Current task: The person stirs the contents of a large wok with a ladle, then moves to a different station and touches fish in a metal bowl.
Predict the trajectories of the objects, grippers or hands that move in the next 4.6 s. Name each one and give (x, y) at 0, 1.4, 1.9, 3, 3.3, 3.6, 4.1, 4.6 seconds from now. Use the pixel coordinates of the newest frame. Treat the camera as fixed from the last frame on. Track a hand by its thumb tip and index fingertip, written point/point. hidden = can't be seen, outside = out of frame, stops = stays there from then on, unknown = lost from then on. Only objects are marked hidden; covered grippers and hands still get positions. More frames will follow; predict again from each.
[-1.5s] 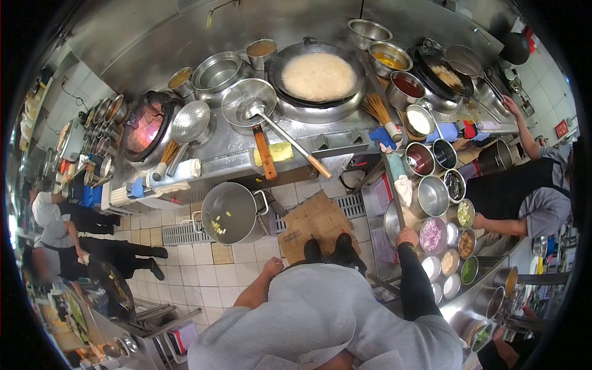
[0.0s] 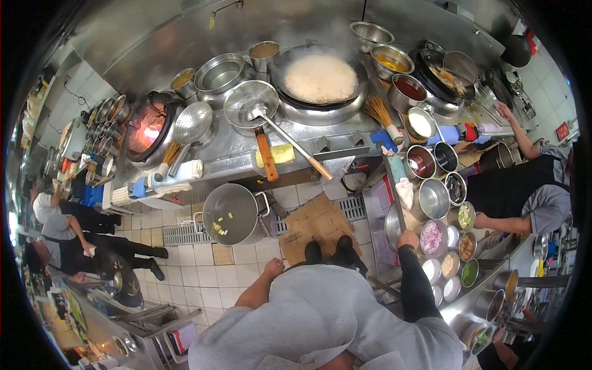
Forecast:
left hand: (282, 265)/(280, 264) (282, 266)/(281, 264) (284, 266)/(281, 263) (283, 266)/(281, 263) (283, 265)/(282, 263) (284, 265)/(282, 264) (280, 262)/(279, 263) (290, 256)/(287, 256)
right hand: (405, 233)/(405, 236) (405, 233)/(405, 236) (405, 233)/(405, 236) (405, 233)/(406, 236) (405, 233)/(405, 236) (405, 233)/(405, 236) (361, 198)/(366, 199) (312, 163)/(316, 161)

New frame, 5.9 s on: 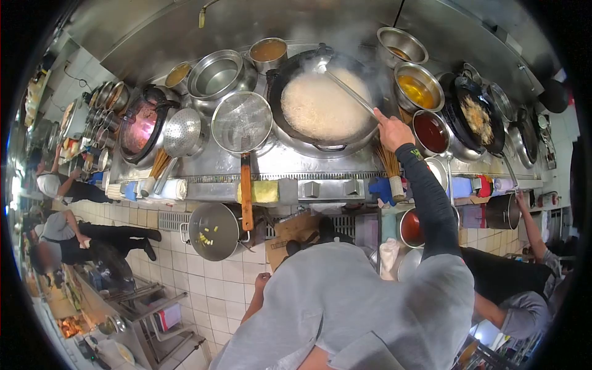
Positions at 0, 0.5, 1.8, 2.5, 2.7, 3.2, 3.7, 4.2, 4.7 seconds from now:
long steel ladle with wooden handle tip: (352, 94) (375, 120) (343, 160) (332, 122) (341, 114) (357, 128) (359, 150) (361, 151) (369, 179)
left hand: (269, 274)/(268, 275) (268, 265)/(265, 265) (261, 268)/(261, 267) (263, 268)/(262, 267) (263, 267)/(263, 266) (262, 268)/(261, 267) (262, 266)/(261, 267) stops
right hand: (385, 126)/(380, 111) (396, 159)/(397, 142) (372, 212)/(373, 193) (346, 161)/(350, 147) (353, 152)/(356, 141) (368, 170)/(373, 157) (372, 201)/(376, 185) (374, 219)/(380, 201) (390, 251)/(397, 227)

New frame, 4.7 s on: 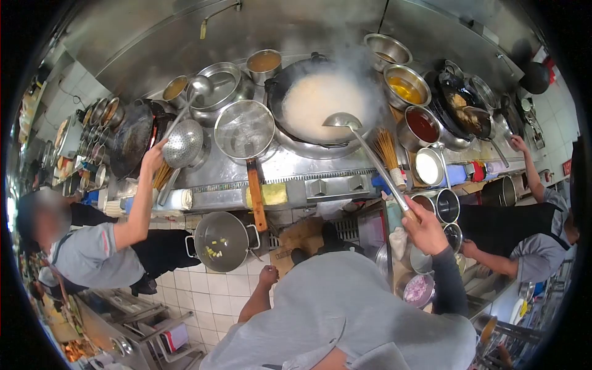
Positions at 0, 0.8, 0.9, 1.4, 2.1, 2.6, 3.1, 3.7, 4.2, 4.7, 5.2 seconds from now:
long steel ladle with wooden handle tip: (377, 164) (360, 155) (357, 151) (347, 128) (344, 120) (343, 131) (355, 148) (373, 133) (355, 136) (270, 165) (274, 168)
left hand: (275, 268)/(275, 269) (275, 269)/(274, 269) (275, 269)/(274, 268) (276, 271)/(276, 270) (279, 273)/(278, 273) (275, 277)/(276, 276) (274, 274)/(274, 274) (275, 277)/(276, 278) (277, 276)/(277, 279) (278, 271)/(277, 271) (289, 252)/(290, 245)
right hand: (408, 221)/(410, 199) (388, 194)/(390, 177) (383, 188)/(385, 171) (368, 161)/(369, 147) (357, 146)/(360, 133) (362, 167)/(364, 152) (377, 191)/(379, 174) (389, 192)/(391, 178) (370, 192)/(378, 170) (302, 207)/(301, 189) (309, 217)/(303, 199)

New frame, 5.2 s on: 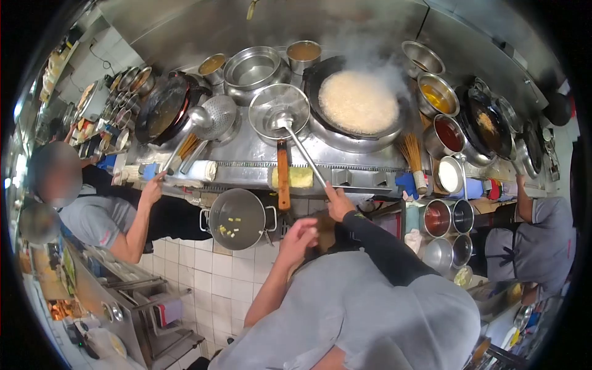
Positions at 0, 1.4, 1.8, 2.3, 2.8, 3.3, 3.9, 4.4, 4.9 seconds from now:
long steel ladle with wooden handle tip: (303, 153) (311, 164) stops
left hand: (313, 230)/(314, 224) (263, 312)/(262, 310) (290, 291)/(290, 290) (303, 291)/(300, 289) (300, 288)/(297, 287) stops
right hand: (333, 203)/(330, 184) (373, 293)/(375, 294) (373, 297)/(374, 296) stops

